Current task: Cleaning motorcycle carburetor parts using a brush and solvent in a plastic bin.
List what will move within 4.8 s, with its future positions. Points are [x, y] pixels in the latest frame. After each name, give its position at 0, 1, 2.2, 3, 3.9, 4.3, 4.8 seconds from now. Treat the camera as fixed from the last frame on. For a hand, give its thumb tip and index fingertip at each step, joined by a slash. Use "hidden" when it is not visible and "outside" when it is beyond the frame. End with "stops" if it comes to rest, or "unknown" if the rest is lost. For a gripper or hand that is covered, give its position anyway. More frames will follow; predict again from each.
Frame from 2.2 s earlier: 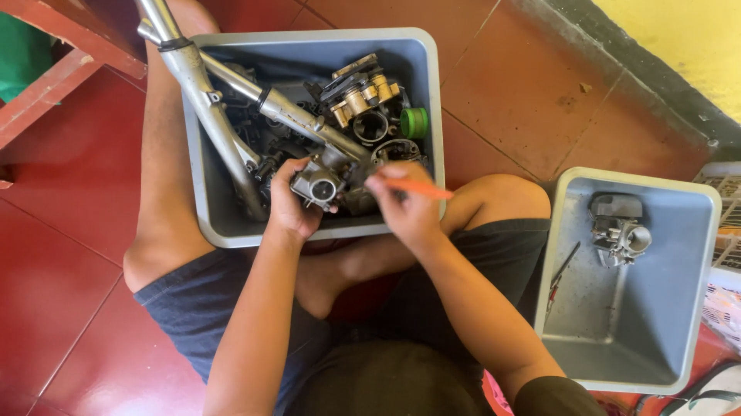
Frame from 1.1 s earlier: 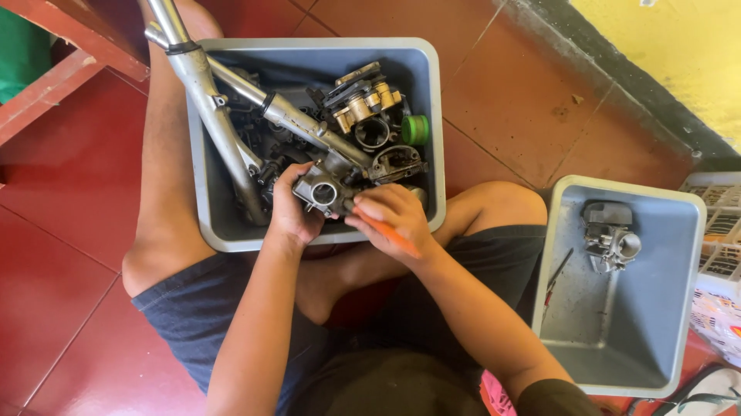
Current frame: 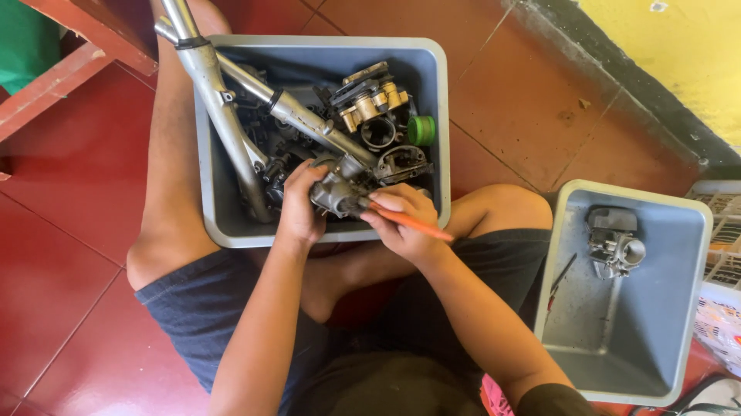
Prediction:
silver carburetor body: [337, 191] [352, 191] [363, 192] [372, 202] [372, 208] [377, 203] [363, 199]
orange-handled brush: [397, 217] [424, 182] [429, 175] [421, 172] [391, 172] [431, 172] [439, 168]
left hand: [320, 165]/[323, 169] [319, 169]/[338, 185] [339, 173]/[345, 179] [349, 203]/[359, 181] [353, 209]/[355, 181] [352, 208]/[356, 181] [322, 188]/[331, 168]
right hand: [360, 211]/[369, 198] [392, 183]/[395, 180] [404, 173]/[411, 172] [390, 186]/[400, 185] [369, 201]/[386, 212] [399, 178]/[402, 181] [405, 177]/[405, 180]

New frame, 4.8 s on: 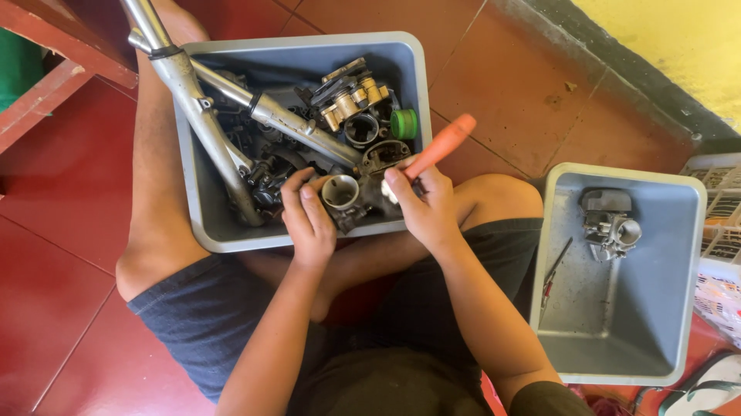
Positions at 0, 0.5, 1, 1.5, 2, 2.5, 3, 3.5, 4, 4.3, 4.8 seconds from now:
silver carburetor body: [347, 199] [332, 196] [331, 193] [328, 183] [331, 186] [323, 187] [321, 185] [320, 184] [321, 183] [310, 177] [304, 177]
orange-handled brush: [421, 163] [369, 191] [379, 197] [408, 172] [414, 176] [376, 208] [386, 190] [378, 190] [403, 186] [396, 188] [355, 197]
left hand: [304, 191]/[313, 169] [285, 182]/[295, 168] [277, 179]/[286, 164] [312, 176]/[319, 161] [288, 160]/[344, 172] [289, 160]/[325, 163] [303, 165]/[318, 170] [304, 167]/[317, 169] [306, 169]/[315, 164] [297, 161]/[317, 155] [269, 162]/[320, 161]
right hand: [387, 174]/[388, 178] [343, 203]/[361, 213] [351, 204]/[362, 211] [375, 180]/[373, 178] [377, 184]/[377, 176] [341, 221]/[347, 209] [352, 200]/[357, 201] [344, 201]/[350, 200] [368, 186]/[371, 184] [362, 192]/[363, 188] [331, 214]/[341, 211]

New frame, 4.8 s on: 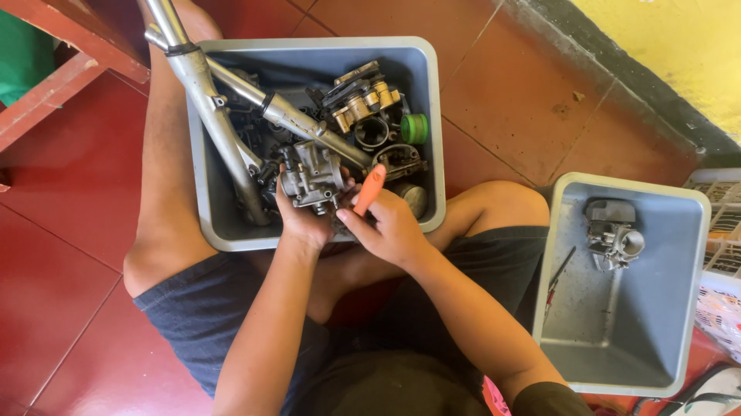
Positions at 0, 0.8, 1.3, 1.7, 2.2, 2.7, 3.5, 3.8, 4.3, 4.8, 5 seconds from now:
silver carburetor body: [313, 177] [314, 170] [330, 175] [340, 176] [353, 177] [347, 177] [333, 175] [326, 180] [330, 183] [330, 184] [319, 185]
orange-handled brush: [365, 198] [410, 184] [384, 232] [382, 213] [394, 182] [394, 194] [410, 182] [388, 205] [407, 203] [406, 186] [392, 189]
left hand: [279, 160]/[329, 161] [268, 149]/[326, 151] [285, 152]/[333, 148] [305, 136]/[339, 152] [325, 136]/[344, 159] [310, 140]/[339, 156] [278, 166]/[315, 155] [287, 149]/[332, 153] [290, 148]/[322, 157] [294, 154]/[325, 160] [286, 161]/[316, 160]
right hand: [340, 213]/[350, 211] [376, 189]/[375, 184] [346, 212]/[352, 212] [353, 205]/[359, 194] [370, 183]/[388, 196] [365, 189]/[375, 183] [379, 183]/[383, 175] [359, 206]/[363, 193] [372, 196]/[376, 187] [374, 191]/[370, 188] [358, 198]/[357, 196]

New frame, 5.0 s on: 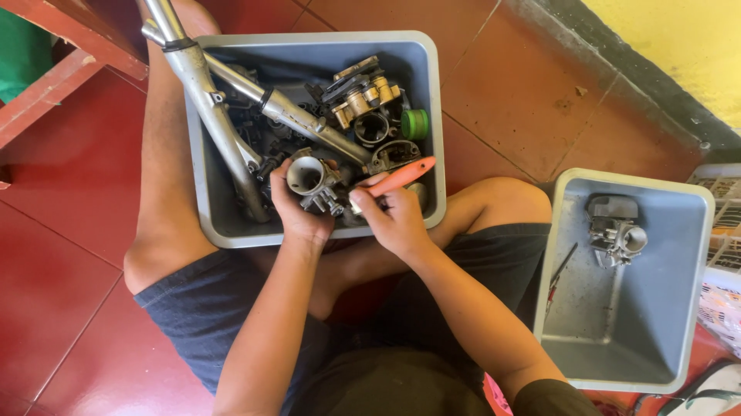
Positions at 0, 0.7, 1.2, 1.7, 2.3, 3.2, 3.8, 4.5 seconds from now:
silver carburetor body: [314, 183] [315, 188] [359, 196] [357, 196] [359, 196] [369, 194] [376, 195] [368, 200]
orange-handled brush: [387, 185] [405, 180] [416, 164] [403, 171] [418, 169] [422, 174] [430, 161] [428, 159]
left hand: [281, 159]/[311, 158] [284, 168]/[296, 157] [349, 178]/[336, 162] [355, 177]/[336, 158] [359, 188]/[337, 169] [381, 202]/[363, 170] [384, 206]/[373, 167] [378, 210]/[374, 179]
right hand: [353, 195]/[353, 193] [375, 187]/[370, 182] [388, 177]/[389, 177] [374, 192]/[377, 195] [396, 180]/[392, 186] [391, 180]/[394, 173] [398, 168]/[403, 165] [397, 165]/[404, 165]

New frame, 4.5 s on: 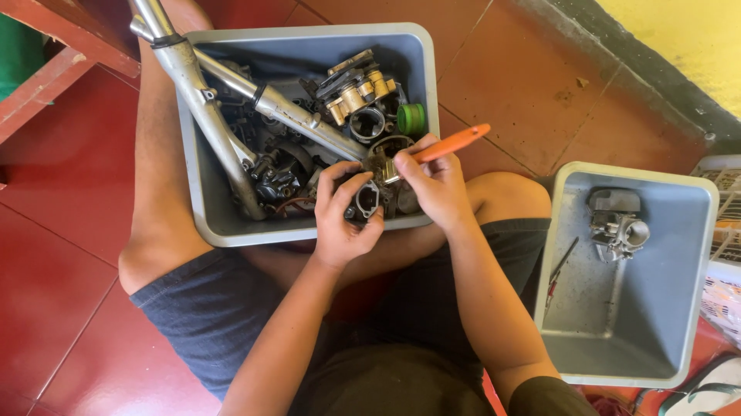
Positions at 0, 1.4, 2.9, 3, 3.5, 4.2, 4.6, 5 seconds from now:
silver carburetor body: [366, 196] [365, 188] [338, 185] [329, 178] [321, 181] [326, 178] [321, 186] [323, 176]
orange-handled brush: [428, 154] [426, 182] [409, 169] [413, 167] [415, 173] [413, 170] [410, 171] [402, 176]
left hand: [376, 206]/[372, 174] [349, 165]/[341, 151] [303, 146]/[329, 153] [298, 148]/[324, 149] [302, 146]/[326, 157] [302, 143]/[325, 149] [296, 150]/[319, 143] [294, 149]/[317, 143]
right hand: [396, 160]/[403, 160] [391, 182]/[395, 171] [379, 184]/[380, 178] [383, 173]/[383, 169] [387, 173]/[387, 166] [384, 179]/[383, 178] [385, 182]/[382, 176] [377, 184]/[377, 180]

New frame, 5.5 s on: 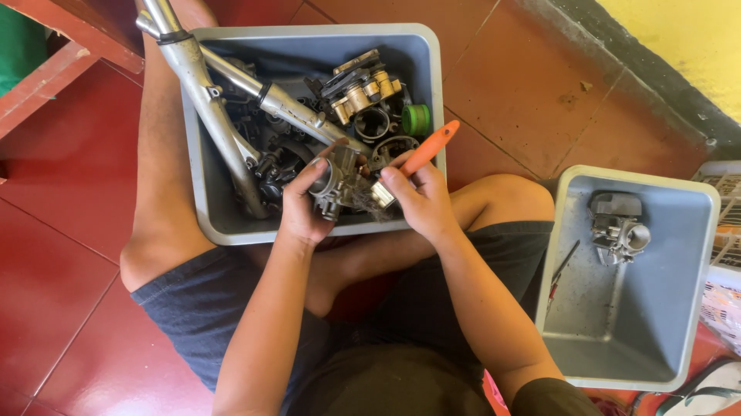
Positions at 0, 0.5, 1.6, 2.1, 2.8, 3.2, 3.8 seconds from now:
silver carburetor body: [336, 181] [336, 178] [317, 173] [313, 169] [313, 169] [316, 162] [349, 162]
orange-handled brush: [411, 165] [421, 167] [407, 176] [393, 181] [388, 183] [387, 180] [386, 173]
left hand: [320, 160]/[339, 138] [310, 157]/[327, 151] [263, 141]/[323, 147] [273, 147]/[315, 141] [277, 149]/[309, 147] [288, 150]/[323, 151] [310, 149]/[327, 149]
right hand: [382, 173]/[383, 173] [393, 169]/[393, 167] [383, 179]/[381, 179] [365, 187]/[367, 183] [362, 194]/[362, 191] [364, 185]/[363, 169] [389, 175]/[410, 144]

